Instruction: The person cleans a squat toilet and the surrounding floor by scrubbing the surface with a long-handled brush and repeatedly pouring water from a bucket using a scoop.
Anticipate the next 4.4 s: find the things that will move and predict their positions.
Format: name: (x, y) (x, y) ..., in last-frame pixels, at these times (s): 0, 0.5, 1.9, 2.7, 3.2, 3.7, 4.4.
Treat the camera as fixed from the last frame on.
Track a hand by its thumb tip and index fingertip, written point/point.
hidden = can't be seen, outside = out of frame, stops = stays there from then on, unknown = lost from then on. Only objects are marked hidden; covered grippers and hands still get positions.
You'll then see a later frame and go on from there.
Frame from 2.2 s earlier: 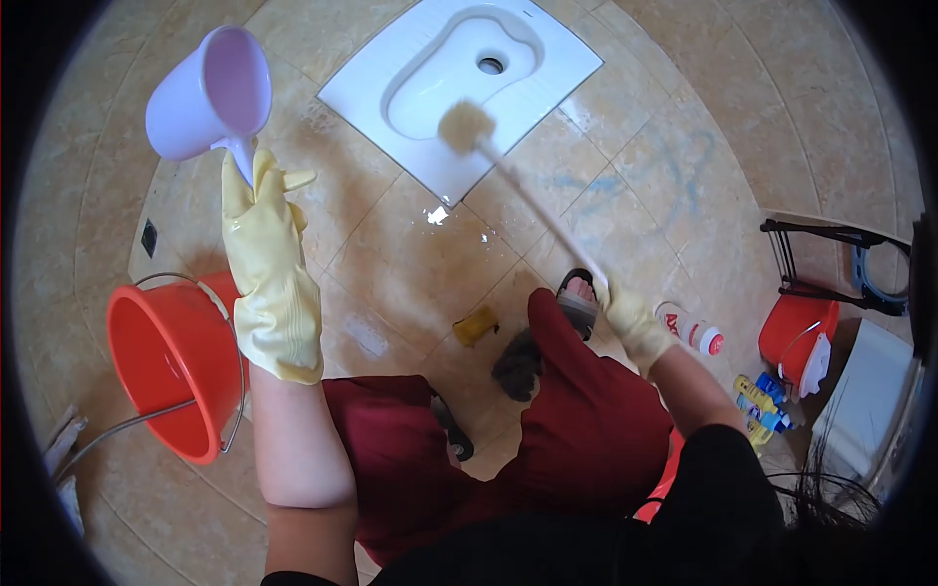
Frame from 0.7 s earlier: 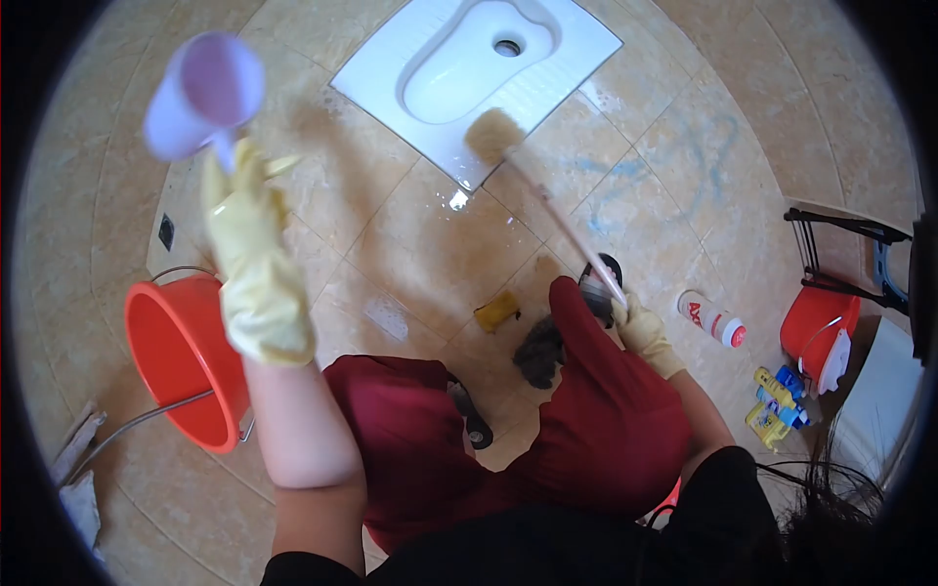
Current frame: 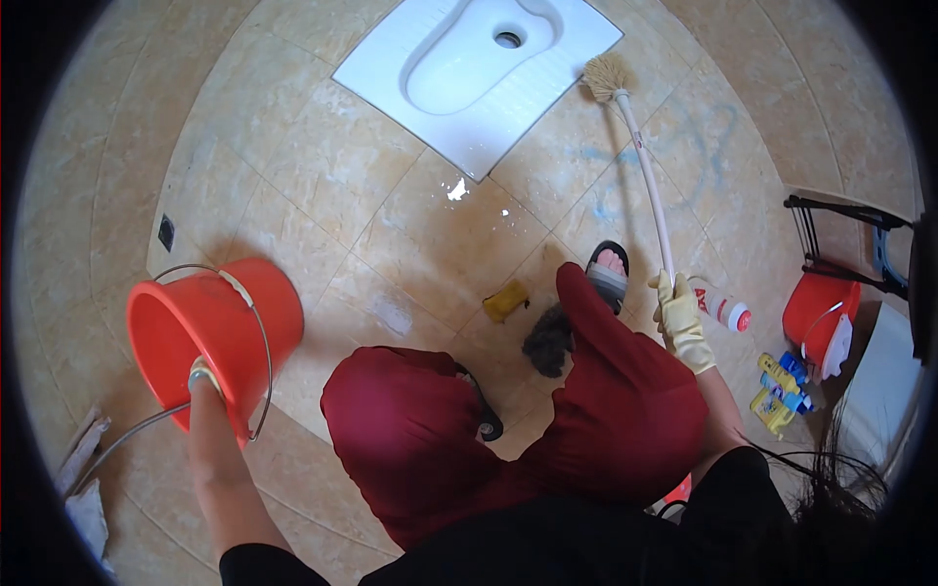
purple plastic water scoop: (128, 317) (168, 342) (653, 30) (418, 79) (310, 102) (103, 360) (177, 427)
long-handled toilet brush: (627, 191) (636, 198) (702, 151) (629, 70) (596, 73) (643, 152) (644, 90)
left hand: (219, 350)/(218, 347) (179, 400)/(168, 378) (632, 33)/(624, 42) (398, 129)/(410, 117) (320, 163)/(333, 139) (125, 392)/(137, 363) unknown

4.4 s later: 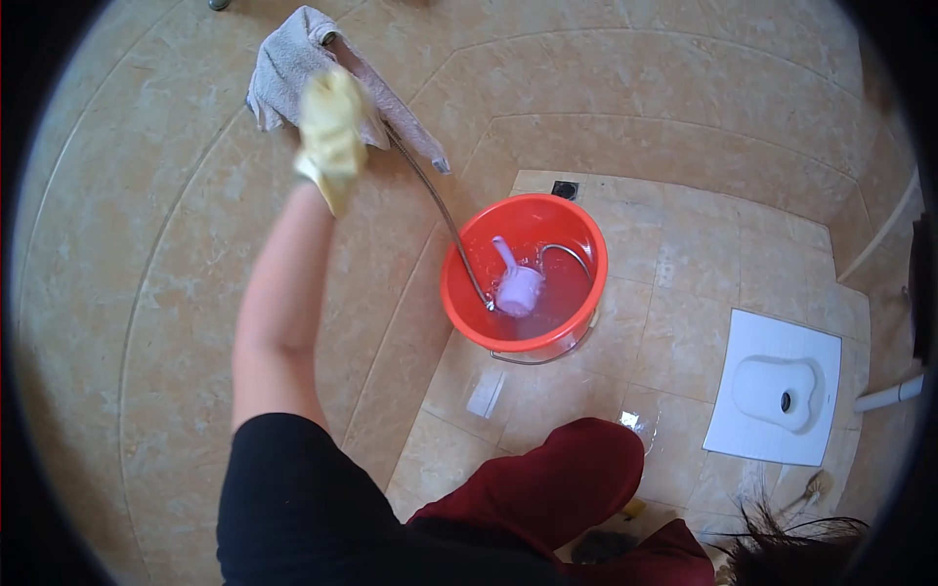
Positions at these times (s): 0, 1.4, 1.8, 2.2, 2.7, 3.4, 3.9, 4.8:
purple plastic water scoop: (517, 287) (517, 287) (525, 286) (531, 286) (536, 285) (575, 289) (696, 265) (813, 380)
long-handled toilet brush: (799, 501) (778, 565) (779, 561) (767, 557) (763, 559) (764, 541) (716, 450) (762, 432)
left hand: (339, 74)/(356, 87) (544, 233)/(544, 235) (545, 304)/(544, 291) (522, 309)/(524, 305) (489, 302)/(497, 302) (507, 282)/(518, 280) (612, 248)/(595, 218) (772, 333)/(764, 340)
right hand: (750, 534)/(733, 539) outside outside outside outside (728, 578)/(707, 585) (722, 499)/(724, 500) (750, 471)/(748, 472)

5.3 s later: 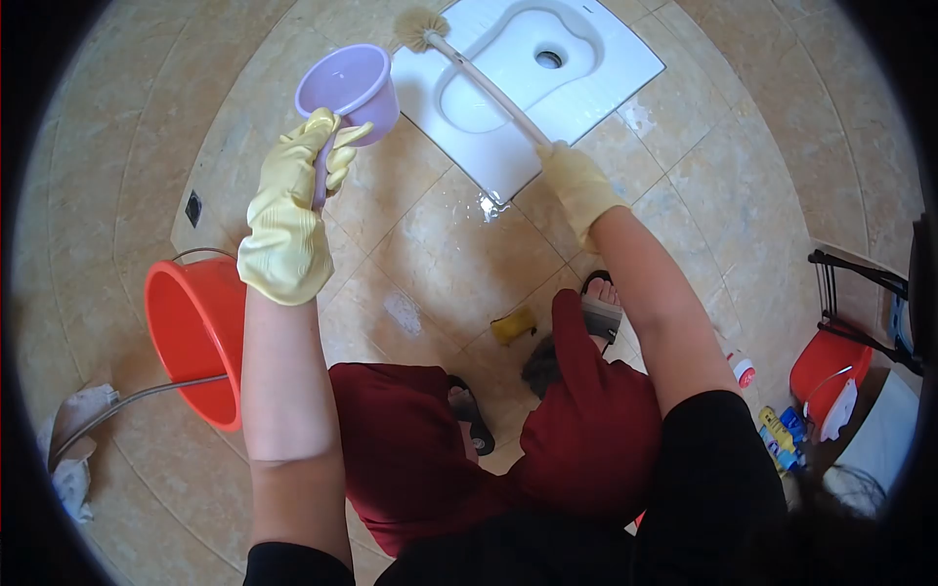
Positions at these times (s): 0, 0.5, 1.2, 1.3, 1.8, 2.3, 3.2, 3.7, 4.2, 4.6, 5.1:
purple plastic water scoop: (347, 97) (353, 113) (323, 124) (324, 125) (291, 90) (308, 82) (361, 77) (368, 88) (357, 98) (369, 88) (371, 76)
long-handled toilet brush: (516, 114) (519, 116) (562, 104) (555, 86) (471, 163) (616, 95) (506, 193) (501, 188) (584, 139) (517, 203) (554, 214)
left hand: (327, 118)/(341, 124) (340, 134)/(355, 141) (327, 143)/(344, 151) (325, 145)/(342, 151) (317, 118)/(327, 116) (320, 104)/(326, 109) (370, 108)/(373, 113) (374, 119)/(375, 121) (361, 125)/(368, 129) (364, 116)/(365, 119) (373, 115)/(371, 112)
right hand: (548, 158)/(551, 152) (544, 178)/(555, 161) (588, 153)/(602, 161) (568, 123)/(582, 134) (510, 196)/(523, 203) (610, 91)/(611, 117) (509, 200)/(500, 211) (498, 191)/(487, 207) (590, 125)/(573, 132) (515, 203)/(511, 217) (565, 238)/(562, 248)

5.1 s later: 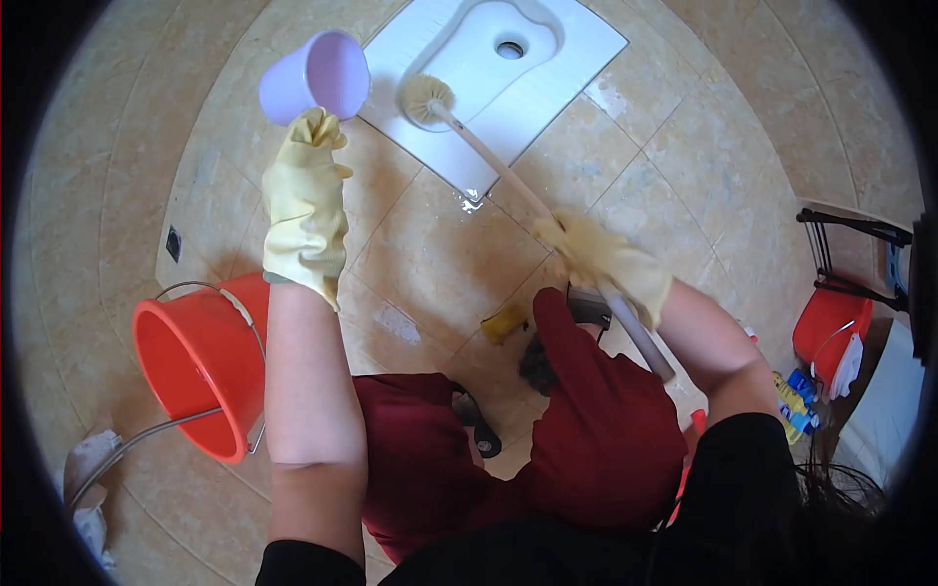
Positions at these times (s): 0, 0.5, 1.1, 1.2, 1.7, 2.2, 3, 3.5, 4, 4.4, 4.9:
purple plastic water scoop: (315, 79) (298, 49) (246, 83) (236, 85) (236, 98) (240, 103) (196, 381) (155, 372) (174, 321) (380, 161) (325, 48)
long-handled toilet brush: (531, 202) (514, 118) (524, 95) (531, 116) (488, 169) (634, 194) (658, 200) (668, 204) (642, 217) (645, 237) (581, 260)
left hand: (329, 123)/(329, 120) (307, 136)/(305, 101) (267, 152)/(267, 129) (258, 147)/(261, 128) (243, 139)/(252, 140) (219, 154)/(238, 165) (218, 381)/(219, 377) (174, 420)/(166, 406) (144, 414)/(159, 382) (352, 179)/(346, 192) (328, 91)/(339, 104)
right hand: (544, 225)/(543, 236) (535, 131)/(543, 136) (536, 114)/(545, 127) (552, 147)/(563, 150) (535, 214)/(543, 193) (648, 255)/(655, 259) (672, 283)/(663, 293) (671, 286)/(661, 298) (649, 307)/(645, 315) (652, 324)/(646, 333) (629, 343)/(635, 342)

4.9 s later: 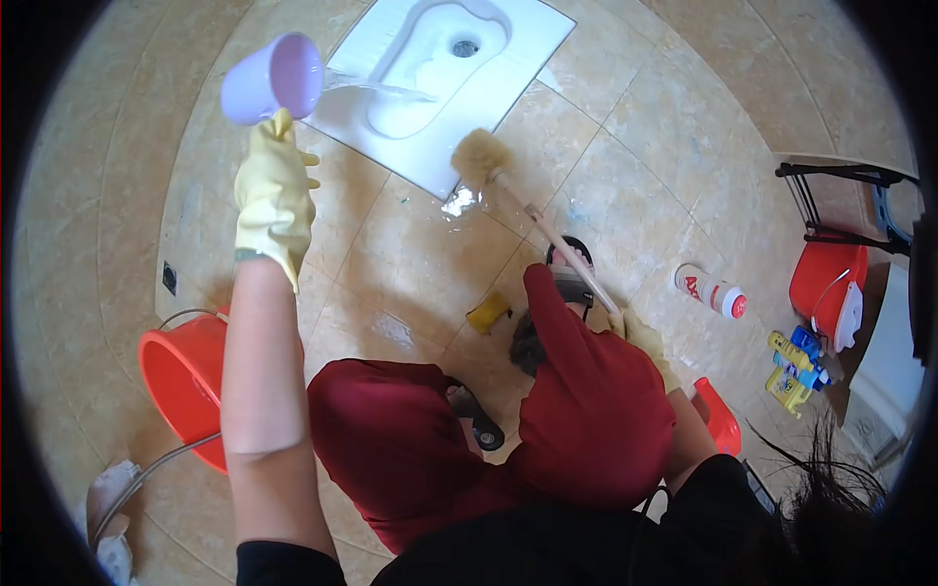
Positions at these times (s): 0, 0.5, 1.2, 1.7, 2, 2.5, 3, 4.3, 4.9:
purple plastic water scoop: (274, 81) (272, 157) (259, 165) (252, 169) (245, 170) (236, 183) (235, 185) (220, 195) (214, 199)
long-handled toilet brush: (554, 242) (477, 124) (524, 124) (540, 85) (542, 74) (541, 73) (523, 66) (465, 75) (468, 105)
left hand: (282, 119)/(295, 128) (271, 216)/(270, 192) (261, 238)/(260, 205) (250, 227)/(260, 203) (249, 231)/(255, 204) (245, 252)/(245, 218) (247, 257)/(243, 219) (227, 255)/(235, 225) (214, 250)/(228, 226)
right hand: (612, 317)/(619, 315) (475, 121)/(464, 144) (530, 138)/(532, 158) (562, 107)/(573, 112) (562, 96)/(577, 100) (559, 95)/(575, 99) (537, 82)/(551, 101) (478, 96)/(497, 99) (504, 142)/(523, 145)

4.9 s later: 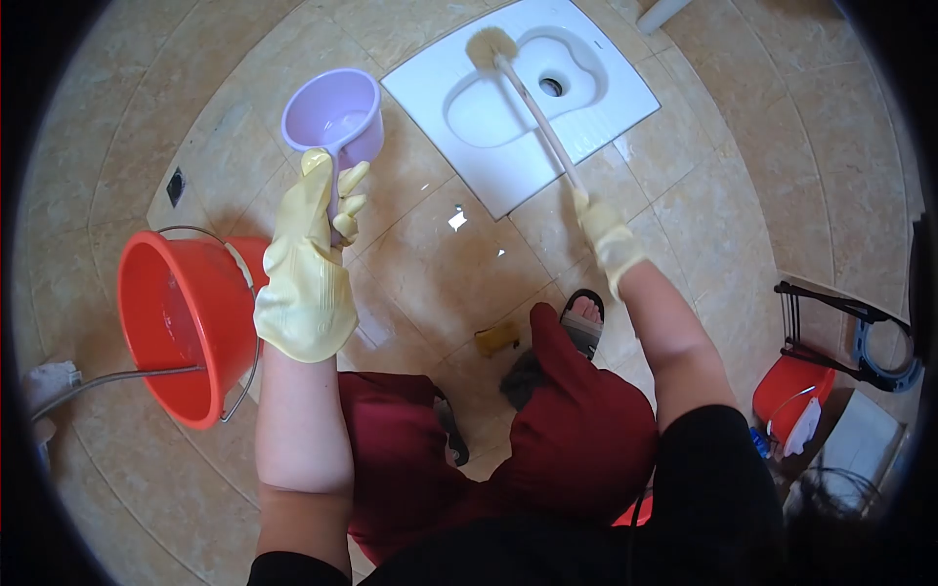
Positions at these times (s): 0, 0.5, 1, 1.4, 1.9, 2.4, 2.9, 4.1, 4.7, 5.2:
purple plastic water scoop: (333, 119) (323, 124) (351, 65) (374, 23) (174, 105) (173, 340) (174, 296) hidden (101, 179) (163, 324)
long-handled toilet brush: (554, 144) (530, 178) (558, 158) (575, 253) (602, 268) (674, 231) (682, 273) (689, 276) (683, 279) (639, 70)
left hand: (314, 172)/(327, 156) (305, 185)/(320, 160) (367, 126)/(371, 127) (405, 107)/(394, 86) (209, 193)/(196, 152) (172, 361)/(179, 358) (186, 332)/(188, 330) unknown
right hand: (575, 189)/(585, 198) (568, 223)/(577, 227) (577, 203)/(572, 223) (622, 336)/(628, 340) (636, 322)/(643, 324) (675, 260)/(661, 278) (675, 316)/(656, 336) (672, 341)/(653, 355) (671, 315)/(659, 322) (649, 87)/(639, 102)

